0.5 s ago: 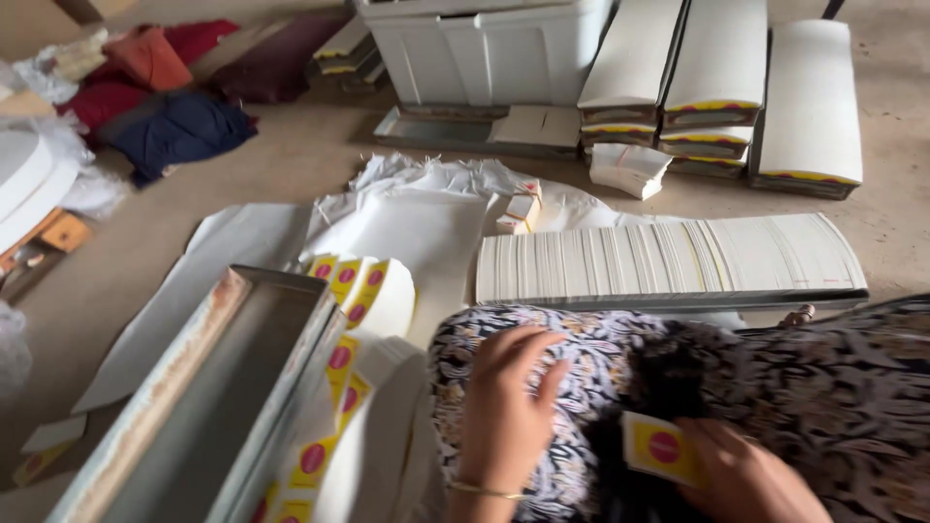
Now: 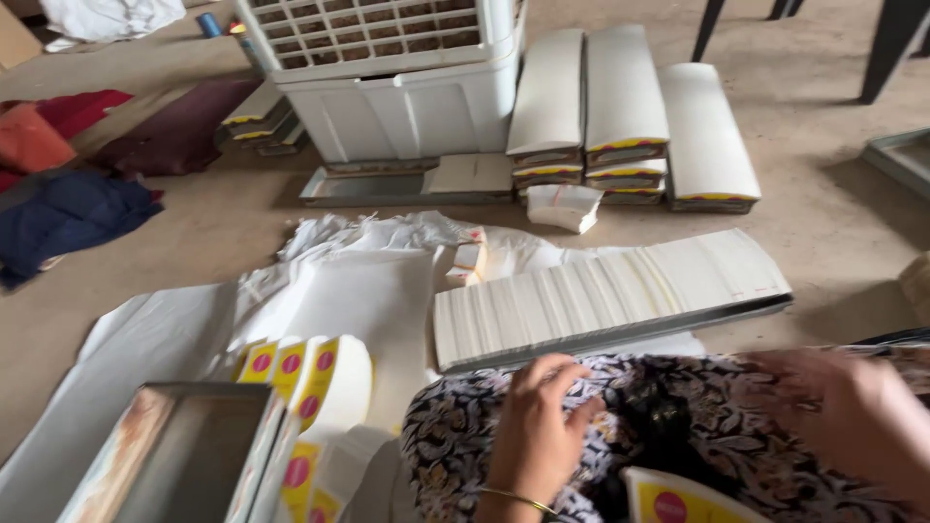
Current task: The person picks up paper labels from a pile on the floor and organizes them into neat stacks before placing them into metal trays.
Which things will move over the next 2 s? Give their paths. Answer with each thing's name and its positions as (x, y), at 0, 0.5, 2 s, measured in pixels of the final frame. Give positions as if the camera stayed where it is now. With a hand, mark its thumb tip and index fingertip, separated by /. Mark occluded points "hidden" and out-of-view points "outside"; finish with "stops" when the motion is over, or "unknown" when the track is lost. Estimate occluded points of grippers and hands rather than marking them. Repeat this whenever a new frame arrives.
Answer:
metal tray filled with paper labels: (610, 301) (573, 316) (585, 346)
left hand: (598, 401)/(581, 373) (429, 314)/(418, 323) (398, 343)/(387, 349)
right hand: (742, 401)/(733, 360) (727, 279)/(746, 295) (716, 302)/(727, 313)

